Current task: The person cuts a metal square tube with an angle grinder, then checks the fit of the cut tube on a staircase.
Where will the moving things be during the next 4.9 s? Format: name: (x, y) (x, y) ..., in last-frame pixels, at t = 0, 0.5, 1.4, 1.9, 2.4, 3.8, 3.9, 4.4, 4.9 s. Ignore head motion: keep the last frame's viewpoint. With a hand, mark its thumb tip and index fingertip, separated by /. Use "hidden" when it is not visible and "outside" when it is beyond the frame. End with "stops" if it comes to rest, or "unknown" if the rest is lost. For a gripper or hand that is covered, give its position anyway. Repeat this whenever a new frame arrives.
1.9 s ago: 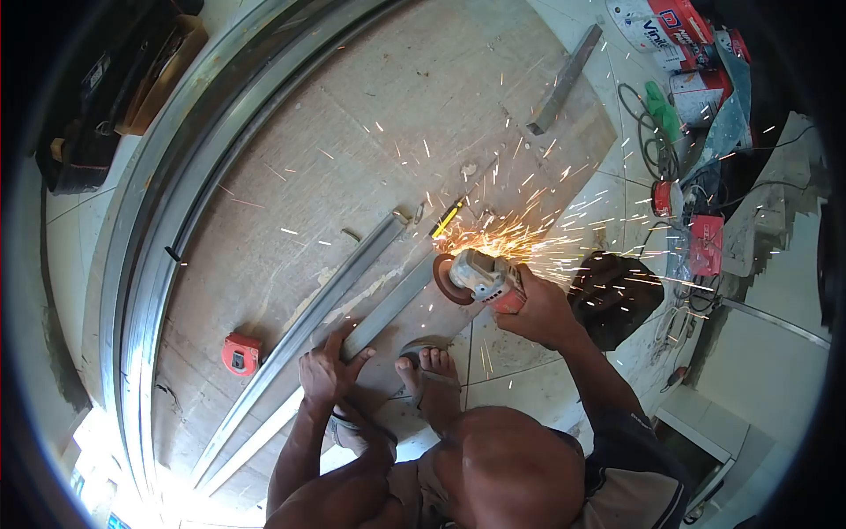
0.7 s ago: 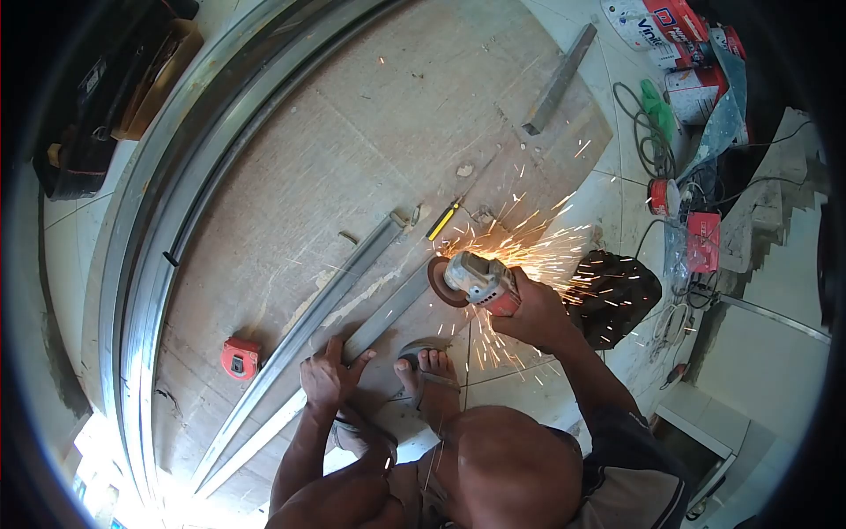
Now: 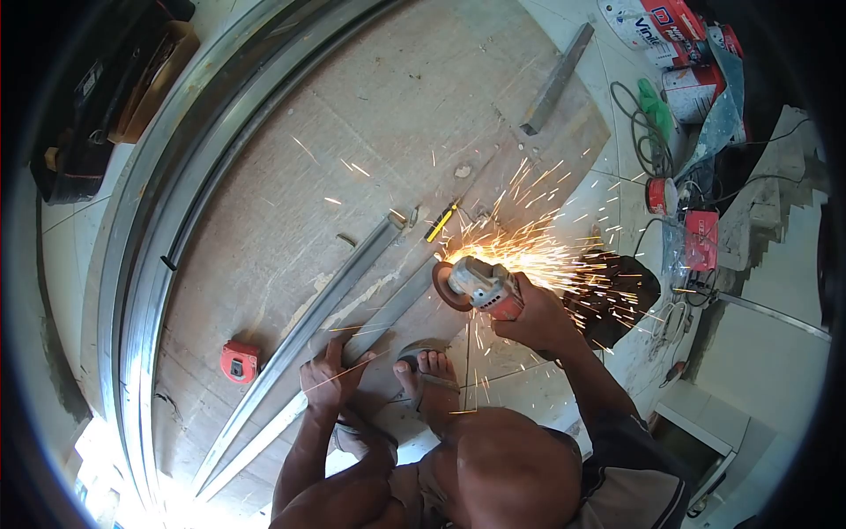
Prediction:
red angle grinder: (488, 288) (483, 287) (495, 304) (489, 296) (484, 291) (437, 276) (448, 281) (536, 215) (538, 207)
long square metal tube: (336, 364) (339, 364) (342, 361) (343, 361) (341, 364) (340, 387) (340, 387) (318, 378) (303, 389)
long square metal tube: (290, 349) (290, 349) (290, 349) (290, 349) (290, 349) (290, 349) (290, 349) (288, 348) (288, 366)
left hand: (374, 357)/(341, 347) (374, 356)/(345, 343) (374, 356)/(345, 339) (374, 355)/(345, 338) (375, 356)/(344, 348) (441, 356)/(408, 330) (454, 365)/(420, 331) (326, 365)/(303, 349) (330, 381)/(289, 353)
right hand: (499, 327)/(511, 285) (494, 325)/(509, 282) (505, 339)/(519, 296) (495, 332)/(511, 293) (490, 324)/(508, 289) (434, 321)/(425, 302) (425, 325)/(433, 298) (520, 246)/(533, 226) (520, 229)/(540, 211)

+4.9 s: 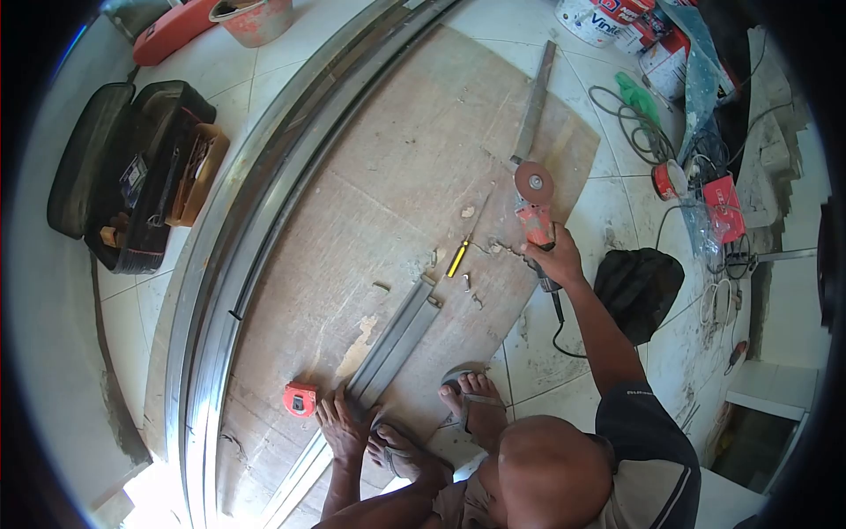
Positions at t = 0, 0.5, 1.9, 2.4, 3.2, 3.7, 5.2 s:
long square metal tube: (354, 411) (336, 435) (348, 415) (348, 419) (344, 419) (343, 418) (336, 421)
long square metal tube: (344, 401) (336, 421) (340, 404) (340, 409) stops
small metal offcuts: (434, 258) (434, 258) (434, 258) (437, 261) (430, 265) (424, 270) (397, 282)
left hand: (380, 408)/(342, 384) (367, 415)/(334, 400) (355, 404)/(339, 397) stops
right hand: (525, 249)/(543, 229) (466, 329)/(470, 309) (432, 348)/(435, 327) (439, 271)/(440, 238) (438, 271)/(441, 244) (420, 276)/(419, 266) (386, 286)/(387, 268)

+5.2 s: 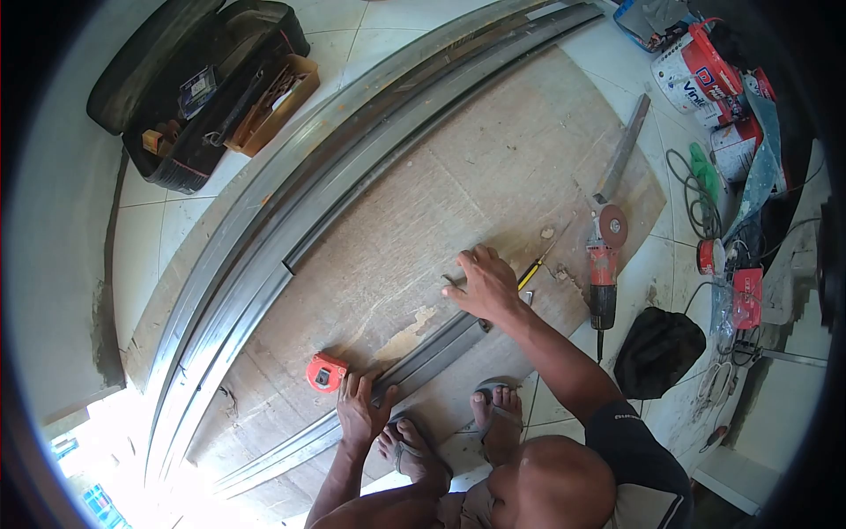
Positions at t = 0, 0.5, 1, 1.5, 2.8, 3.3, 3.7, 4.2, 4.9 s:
long square metal tube: (370, 407) (373, 401) (373, 395) (375, 386) hidden hidden hidden hidden (447, 355)
long square metal tube: (364, 397) (367, 390) (368, 385) (370, 376) hidden hidden hidden hidden (436, 342)
small metal offcuts: (457, 279) (485, 265) (496, 243) (489, 265) hidden hidden hidden hidden hidden
right hand: (460, 282)/(466, 265) (487, 270)/(493, 254) (497, 248)/(501, 244) (497, 279)/(499, 263) unknown

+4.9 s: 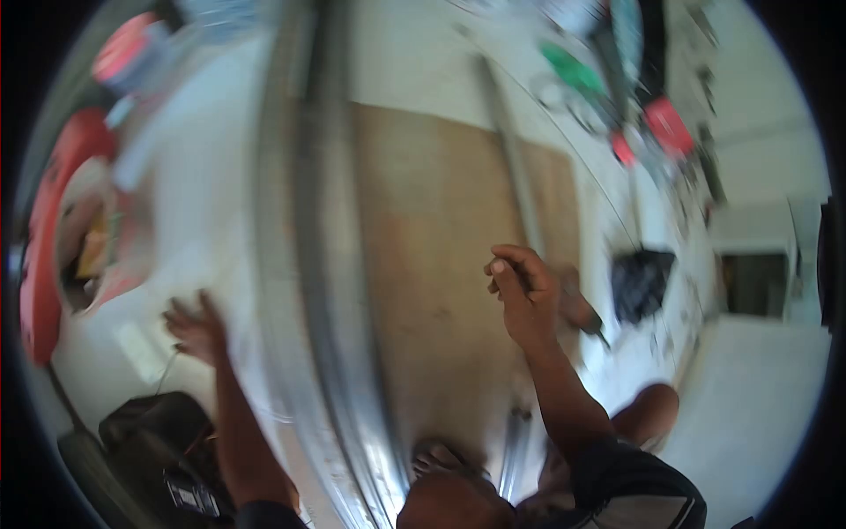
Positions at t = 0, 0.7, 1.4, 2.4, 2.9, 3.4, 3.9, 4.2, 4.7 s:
long square metal tube: (521, 450) (521, 450) (521, 450) (521, 450) (521, 450) (521, 450) (521, 450) (521, 450) (536, 480)
long square metal tube: (509, 450) (509, 450) (509, 450) (509, 450) (509, 450) (509, 450) (509, 450) (509, 450) (524, 484)
yellow and black screwdriver: (533, 358) (533, 358) (518, 362) (507, 362) stops
left hand: (203, 296)/(170, 300) (539, 381)/(546, 366) (530, 394)/(541, 374) (537, 385)/(536, 373) (537, 383)/(538, 371) (229, 379)/(242, 345) (500, 419)/(491, 408) (533, 453)/(498, 457) (532, 449)/(490, 450)
right hand: (495, 264)/(492, 251) (564, 383)/(565, 373) (564, 390)/(573, 375) (563, 386)/(568, 377) (500, 358)/(487, 361) (320, 336)/(310, 266) (564, 350)/(565, 322) (644, 358)/(642, 334) (631, 459)/(627, 444)

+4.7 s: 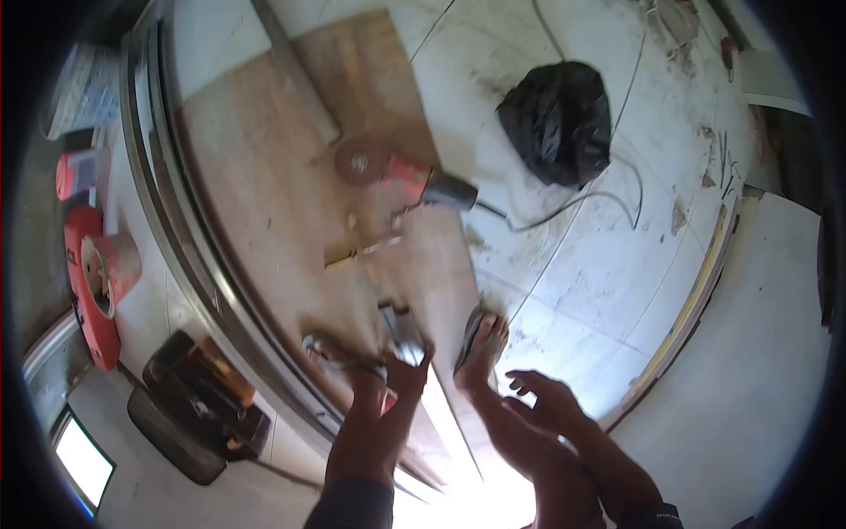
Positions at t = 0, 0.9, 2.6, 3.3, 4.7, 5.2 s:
long square metal tube: (432, 390) (389, 477) (320, 479) (292, 451) hidden hidden
long square metal tube: (420, 393) (373, 474) (299, 465) (274, 439) hidden hidden
left hand: (433, 352)/(385, 348) (411, 392)/(362, 356) (184, 380)/(187, 375) (182, 373)/(187, 377) unknown
right hand: (507, 404)/(510, 377) (417, 457)/(433, 404) (328, 463)/(332, 460) (299, 440)/(302, 439) unknown

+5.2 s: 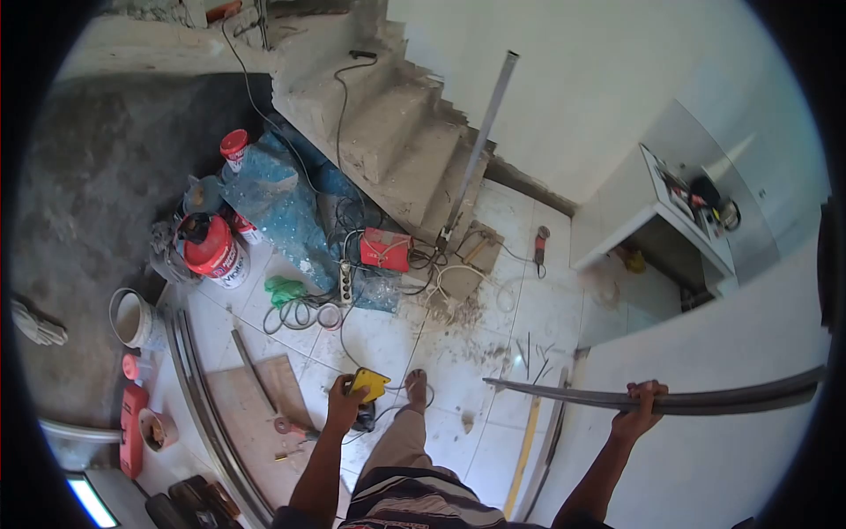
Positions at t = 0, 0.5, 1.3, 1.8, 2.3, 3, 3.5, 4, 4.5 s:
long square metal tube: (650, 406) (608, 227) (542, 194) (535, 187) (540, 184) (608, 189) (606, 105) (530, 58) (426, 43)
long square metal tube: (650, 398) (606, 223) (543, 191) (536, 185) (541, 182) (605, 186) (599, 105) (526, 59) (443, 13)
yellow welding magnet: (369, 385) (424, 226) (432, 216) (435, 212) (439, 218) stops
left hand: (367, 387)/(358, 377) (428, 233)/(425, 226) (438, 213)/(441, 210) (438, 217)/(432, 208) (451, 247)/(444, 246) (590, 212)/(584, 208) (620, 102)/(611, 102) (545, 45)/(530, 40) (445, 13)/(434, 13)
right hand: (647, 382)/(650, 392) (597, 217)/(602, 224) (548, 185)/(547, 187) (537, 180)/(539, 182) (538, 181)/(543, 185) (596, 173)/(600, 176) (589, 154)/(589, 145) (538, 90)/(536, 97) (470, 58)/(473, 69)

